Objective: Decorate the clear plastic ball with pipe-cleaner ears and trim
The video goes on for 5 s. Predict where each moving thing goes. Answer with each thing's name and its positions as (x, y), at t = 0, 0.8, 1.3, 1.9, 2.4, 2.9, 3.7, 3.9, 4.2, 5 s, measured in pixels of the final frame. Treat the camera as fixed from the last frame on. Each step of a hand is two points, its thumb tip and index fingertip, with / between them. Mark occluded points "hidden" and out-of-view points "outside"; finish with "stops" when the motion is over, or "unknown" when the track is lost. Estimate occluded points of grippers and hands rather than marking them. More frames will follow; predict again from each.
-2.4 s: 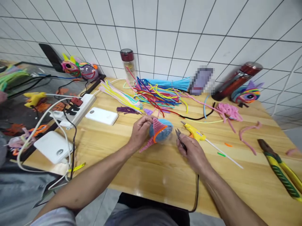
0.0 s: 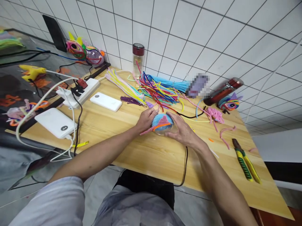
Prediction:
clear plastic ball with blue trim and pink ears: (162, 124) (169, 124) (166, 125) (167, 125) (167, 125) (164, 124) stops
short orange pipe-cleaner piece: (211, 140) (211, 140) (211, 140) (211, 140) (211, 140) (211, 140) (211, 139) (214, 137) (217, 135) (194, 139)
left hand: (159, 111)/(155, 117) (166, 120)/(167, 112) (167, 120)/(167, 121) (165, 117)/(165, 115) (166, 123)/(166, 113) (169, 135)/(167, 114) (169, 134)/(167, 115) (169, 133)/(166, 115) (168, 133)/(164, 113) (169, 132)/(163, 113)
right hand: (165, 133)/(165, 113) (169, 133)/(174, 116) (167, 134)/(173, 117) (167, 134)/(173, 118) (167, 134)/(172, 118) (171, 133)/(175, 118) (213, 141)/(212, 142) (215, 139)/(214, 140) (218, 138)/(218, 140) (194, 142)/(196, 143)

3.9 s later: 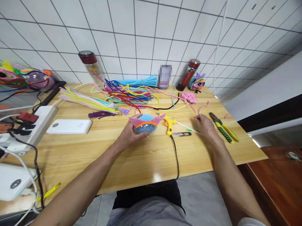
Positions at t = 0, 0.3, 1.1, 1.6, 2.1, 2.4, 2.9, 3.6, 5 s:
short orange pipe-cleaner piece: (193, 118) (193, 116) (173, 130) (168, 133) (160, 137) (159, 136) (158, 135) (159, 133) (166, 139)
left hand: (149, 134)/(142, 116) (148, 133)/(140, 114) (149, 132)/(139, 114) (145, 128)/(137, 112) (147, 130)/(140, 115) (148, 132)/(141, 115) (144, 127)/(138, 114) (126, 117)/(125, 108) (166, 142)/(162, 146)
right hand: (195, 119)/(195, 121) (195, 119)/(196, 121) (175, 132)/(177, 132) (168, 134)/(170, 136) (161, 139)/(162, 139) (160, 137)/(157, 136) (160, 135)/(158, 137) (159, 134)/(160, 131) (182, 135)/(180, 133)

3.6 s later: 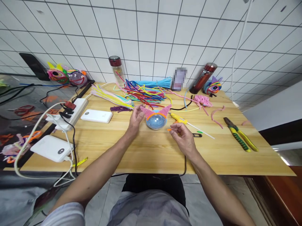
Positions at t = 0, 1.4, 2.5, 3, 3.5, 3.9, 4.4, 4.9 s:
small black thread snips: (197, 135) (190, 136) (198, 145) (198, 145) (197, 142) (184, 139) (181, 138) (179, 139)
green and yellow pliers: (239, 134) (239, 134) (235, 131) (232, 133) stops
short orange pipe-cleaner piece: (170, 129) (176, 136) (179, 136) (178, 135) (176, 136) stops
left hand: (142, 111)/(141, 104) (176, 138)/(172, 141) (178, 139)/(175, 141) (177, 138)/(174, 140) (176, 138)/(173, 141) stops
right hand: (170, 130)/(171, 127) (192, 136)/(190, 134) (234, 134)/(241, 133) (224, 137)/(228, 131) (199, 144)/(198, 142) (184, 143)/(180, 139) (179, 141)/(176, 141) (178, 141)/(175, 143)

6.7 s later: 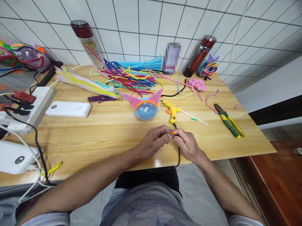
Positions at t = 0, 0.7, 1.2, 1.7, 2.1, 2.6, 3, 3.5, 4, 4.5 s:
small black thread snips: (173, 134) (173, 135) (175, 135) (188, 130) (201, 127) stops
green and yellow pliers: (228, 121) (228, 121) (228, 121) (228, 121) (226, 120) (237, 115) (232, 129) (212, 126) (205, 133) (217, 135)
short orange pipe-cleaner piece: (174, 132) (173, 133) (175, 134) (173, 130) (169, 129) (170, 129) (176, 127) (193, 112) (185, 115) (200, 125)
left hand: (172, 136)/(168, 140) (171, 136)/(167, 140) (174, 137)/(169, 140) (173, 134)/(167, 138) (169, 133)/(165, 135) (168, 134)/(166, 135) (175, 129)/(170, 134) (192, 115)/(189, 122) (190, 118)/(189, 124) (191, 127)/(199, 130)
right hand: (173, 136)/(171, 139) (173, 136)/(171, 139) (174, 138)/(173, 142) (186, 133)/(181, 131) (218, 125)/(224, 118) (238, 119)/(234, 117) (213, 137)/(200, 132) (197, 138)/(191, 129) (196, 137)/(197, 119) (209, 135)/(223, 117)

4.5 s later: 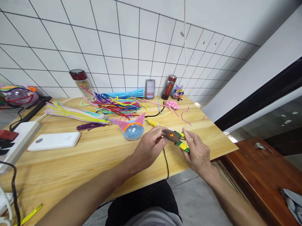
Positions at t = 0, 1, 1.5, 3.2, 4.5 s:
green and yellow pliers: (178, 139) (178, 140) (179, 141) (199, 122) (195, 126)
short orange pipe-cleaner piece: (171, 135) (171, 135) (172, 138) (166, 133) (150, 141)
left hand: (165, 138)/(171, 139) (166, 137)/(161, 144) (167, 141)/(162, 148) (164, 135)/(162, 140) (148, 140)/(146, 146)
right hand: (183, 142)/(184, 127) (180, 142)/(178, 132) (182, 143)/(177, 134) (201, 124)/(201, 125) (149, 140)/(152, 143)

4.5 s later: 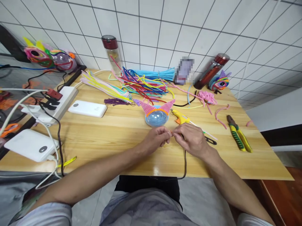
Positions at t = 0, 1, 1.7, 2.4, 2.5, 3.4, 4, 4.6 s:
clear plastic ball with blue trim and pink ears: (157, 116) (157, 116) (157, 116) (157, 116) (157, 116) (160, 114) (159, 103) (159, 103)
short orange pipe-cleaner piece: (172, 134) (168, 136) (169, 133) (167, 131) (167, 129) (162, 139) stops
tiny orange pipe-cleaner snippet: hidden (174, 129) (170, 133) hidden hidden hidden (159, 125) hidden
left hand: (173, 134)/(168, 138) (166, 137)/(162, 139) (170, 135)/(169, 134) (166, 132)/(165, 135) (166, 130)/(165, 134) (152, 119)/(151, 119) (157, 125)/(157, 126) (158, 116)/(155, 118)
right hand: (173, 134)/(176, 138) (173, 127)/(175, 130) (169, 132)/(171, 134) (206, 125)/(205, 123) (205, 131)/(204, 128) (180, 122)/(184, 129) (163, 127)/(160, 124) (170, 122)/(163, 121)

